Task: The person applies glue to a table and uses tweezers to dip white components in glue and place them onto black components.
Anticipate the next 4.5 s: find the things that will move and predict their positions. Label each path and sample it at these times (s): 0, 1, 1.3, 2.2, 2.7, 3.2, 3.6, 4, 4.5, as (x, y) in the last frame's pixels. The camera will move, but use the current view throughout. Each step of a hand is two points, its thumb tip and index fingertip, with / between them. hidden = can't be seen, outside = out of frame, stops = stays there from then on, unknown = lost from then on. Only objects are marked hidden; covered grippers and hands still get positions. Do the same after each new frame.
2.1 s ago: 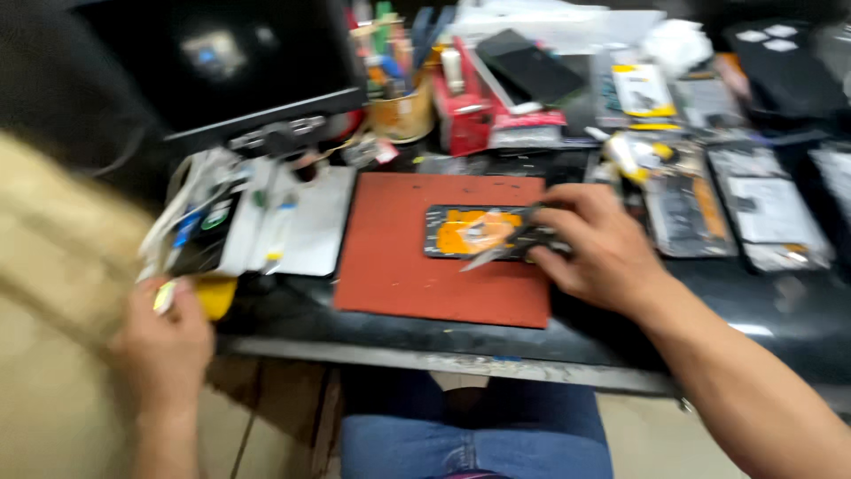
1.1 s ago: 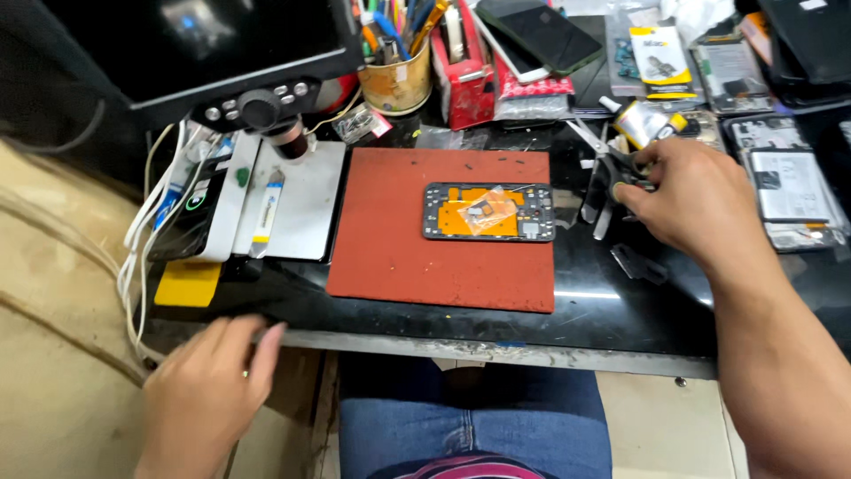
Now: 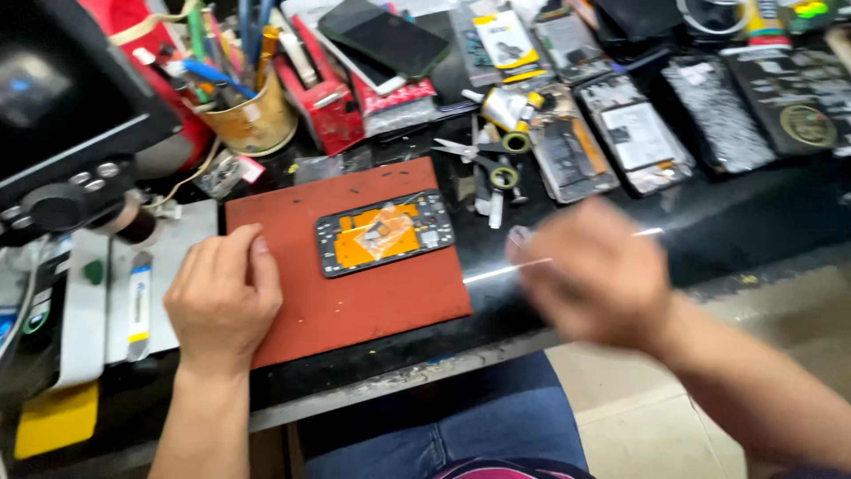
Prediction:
black smartphone in dark green case: (383, 37) (383, 37) (361, 20) outside (355, 18) (376, 42) stops
left hand: (251, 239)/(257, 231) (246, 244)/(249, 235) (238, 247)/(243, 240) (237, 244)/(241, 238) (234, 245)/(240, 237) (247, 233)/(255, 227) (295, 318)/(283, 303) (496, 469)/(491, 459) (488, 461)/(481, 457)
right hand: (519, 264)/(518, 254) (321, 29)/(397, 19) (320, 36)/(395, 11) (320, 27)/outside (324, 35)/(392, 16) (364, 34)/outside (578, 424)/(568, 399) (595, 312)/(599, 308) (543, 395)/(541, 380)

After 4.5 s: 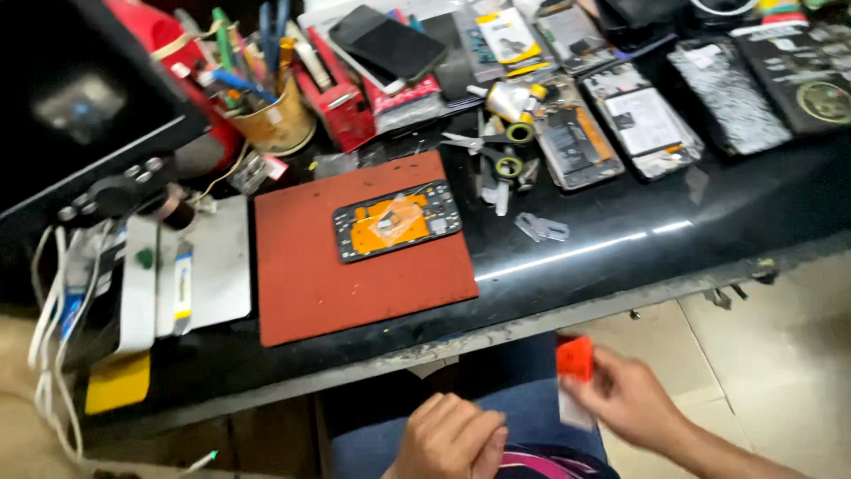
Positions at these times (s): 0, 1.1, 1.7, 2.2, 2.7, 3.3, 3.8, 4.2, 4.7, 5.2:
orange and white glue box: (574, 379) (352, 244) (351, 234) (354, 246) (355, 238) (297, 233) (292, 221) (231, 251) stops
small white glue bottle: hidden hidden hidden hidden hidden (401, 182) (423, 190) (403, 241) (397, 212) (402, 205)
white glue bottle cap: hidden hidden hidden hidden hidden (442, 185) (404, 151) (374, 204) (372, 185) (376, 179)
left hand: (505, 425)/(499, 425) (373, 266)/(351, 211) (367, 260)/(347, 203) (369, 266)/(345, 204) (346, 216)/(361, 196) (317, 248)/(286, 207) (331, 229)/(313, 189) (373, 202)/(403, 199) (373, 186)/(403, 159) (379, 182)/(405, 151)
right hand: (566, 382)/(566, 369) (401, 219)/(370, 219) (382, 253)/(380, 230) (382, 277)/(358, 202) (403, 203)/(381, 210) (408, 191)/(408, 173) (418, 192)/(412, 182) (406, 237)/(391, 232) (396, 218)/(383, 211) (407, 212)/(393, 215)

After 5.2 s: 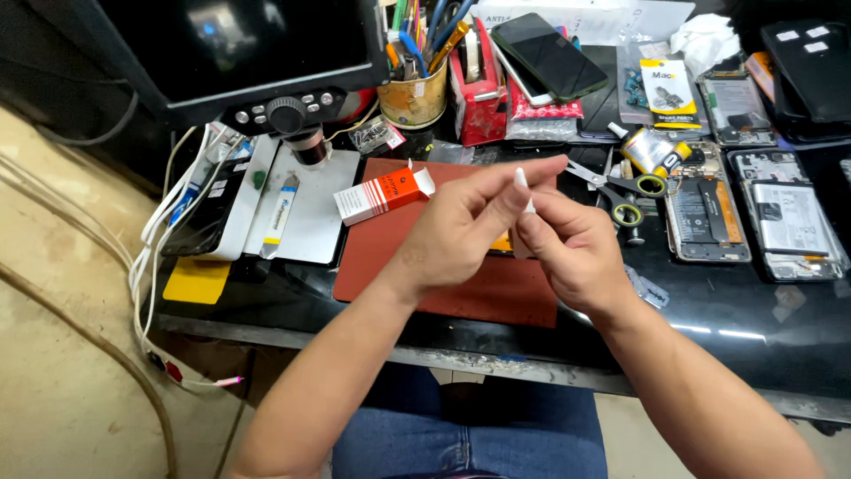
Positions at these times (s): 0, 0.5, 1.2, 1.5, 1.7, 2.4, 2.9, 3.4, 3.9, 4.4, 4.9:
orange and white glue box: (382, 194) (382, 194) (382, 194) (382, 194) (382, 194) (382, 194) (382, 194) (382, 194) (382, 194) (394, 191) (401, 176)
small white glue bottle: (527, 210) (526, 216) (487, 322) (467, 357) (465, 356) (458, 355) (495, 327) (472, 280) (469, 296) (487, 159) (435, 133)
white glue bottle cap: (520, 178) (434, 134) (330, 227) (327, 231) (326, 232) (330, 232) (339, 234) (419, 253) (440, 274) (508, 122) (459, 100)
left hand: (527, 182)/(555, 159) (447, 139)/(482, 133) (337, 228)/(338, 205) (335, 233)/(335, 212) (334, 232)/(335, 212) (338, 234)/(339, 213) (343, 237)/(342, 227) (432, 258)/(424, 241) (449, 280)/(447, 264) (396, 218)/(391, 165) (410, 200)/(395, 141)
right hand: (522, 217)/(504, 216) (523, 209)/(507, 193) (491, 334)/(488, 314) (478, 360)/(472, 359) (474, 359)/(467, 358) (467, 358)/(462, 358) (504, 339)/(510, 323) (476, 292)/(482, 268) (479, 299)/(476, 280) (474, 169)/(486, 151) (421, 149)/(440, 142)

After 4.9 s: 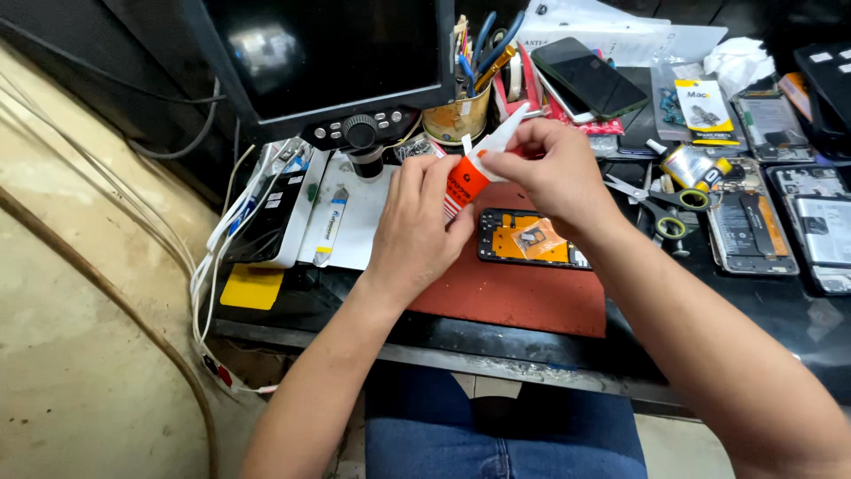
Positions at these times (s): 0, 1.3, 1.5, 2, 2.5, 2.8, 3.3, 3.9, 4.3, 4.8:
orange and white glue box: (460, 186) (476, 178) (481, 173) (462, 175) (461, 170) (456, 174) (438, 182) stops
metal tweezers: hidden hidden hidden hidden hidden hidden (647, 184) (647, 184) (647, 184) (626, 267)
left hand: (467, 209)/(458, 153) (486, 200)/(477, 134) (487, 199)/(487, 144) (461, 198)/(476, 148) (465, 189)/(471, 142) (453, 202)/(463, 173) (446, 228)/(458, 210) (517, 193)/(517, 199) (523, 184)/(522, 186) (455, 243)/(464, 236)
right hand: (478, 161)/(496, 154) (497, 159)/(495, 149) (498, 178)/(494, 159) (631, 120)/(622, 107) (672, 227)/(682, 229) (683, 285)/(646, 260) (689, 293)/(649, 266) (716, 301)/(661, 281) (713, 294)/(673, 279) (641, 271)/(658, 254)

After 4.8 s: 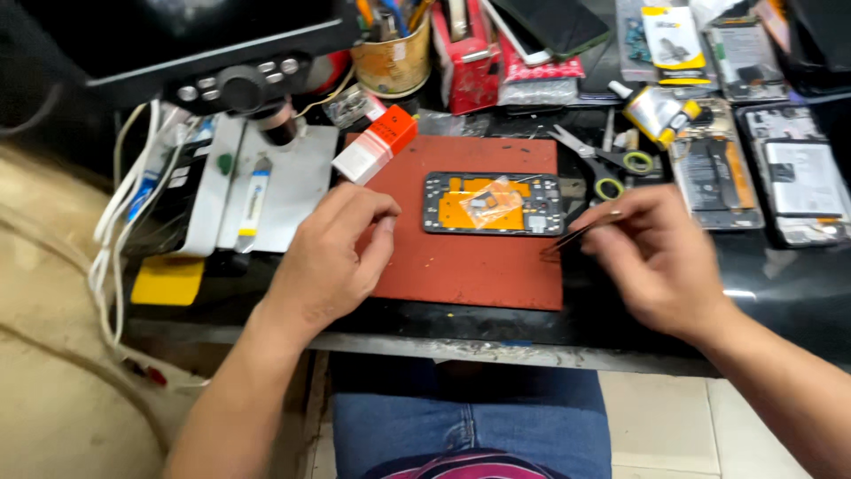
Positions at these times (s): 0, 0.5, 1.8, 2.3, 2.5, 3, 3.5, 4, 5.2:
metal tweezers: (585, 230) (531, 252) (524, 267) (546, 276) (557, 273) (498, 258) (495, 262) (496, 266) (516, 307)
tiny black component: hidden hidden (355, 252) (346, 251) (343, 251) (335, 250) (331, 259) (333, 261) (367, 243)
left hand: (385, 222)/(395, 213) (447, 261)/(428, 247) (343, 252)/(347, 248) (461, 272)/(472, 262) (433, 262)/(454, 256) (320, 255)/(325, 251) (320, 260)/(323, 259) (322, 262)/(325, 258) (426, 293)/(429, 297)
right hand: (599, 238)/(617, 219) (486, 272)/(466, 246) (483, 281)/(479, 272) (493, 297)/(494, 283) (509, 288)/(512, 283) (451, 276)/(451, 263) (455, 271)/(456, 261) (454, 272)/(457, 264) (468, 318)/(472, 303)

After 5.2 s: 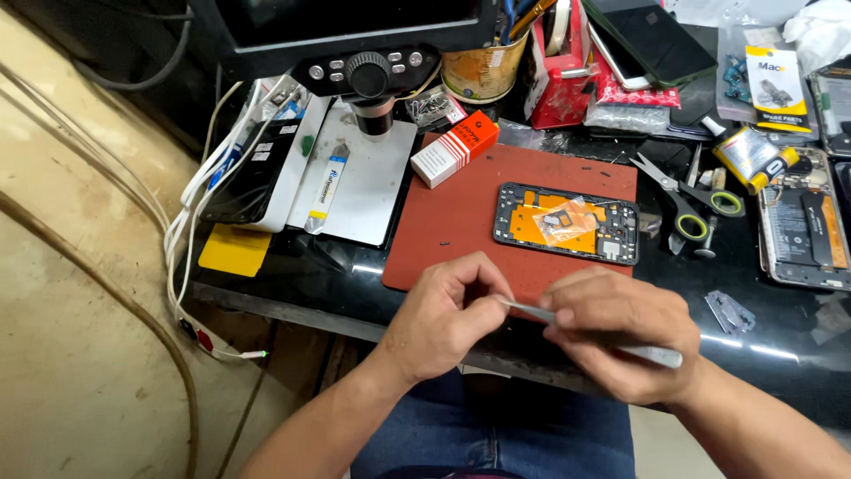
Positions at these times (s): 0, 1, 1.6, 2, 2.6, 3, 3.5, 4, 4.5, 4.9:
metal tweezers: (592, 333) (643, 306) (657, 265) (643, 287) (612, 259) (587, 263) (584, 293) (591, 306) (593, 301) (570, 273)
tiny black component: (444, 243) (444, 243) (444, 243) (444, 243) (444, 243) (440, 241) hidden hidden hidden (434, 259)
left hand: (502, 304)/(506, 308) (536, 311)/(529, 320) (483, 285)/(476, 314) (526, 302)/(533, 305) (409, 265)/(412, 247) (431, 246)/(435, 240) (489, 267)/(489, 268) (521, 288)/(519, 262) (511, 292)/(510, 288) (423, 261)/(428, 257)
right hand: (549, 336)/(560, 322) (605, 318)/(614, 306) (639, 273)/(640, 258) (616, 302)/(623, 287) (568, 268)/(574, 257) (547, 276)/(548, 263) (531, 288)/(535, 276) (544, 298)/(548, 286) (544, 298)/(545, 285) (537, 278)/(536, 265)

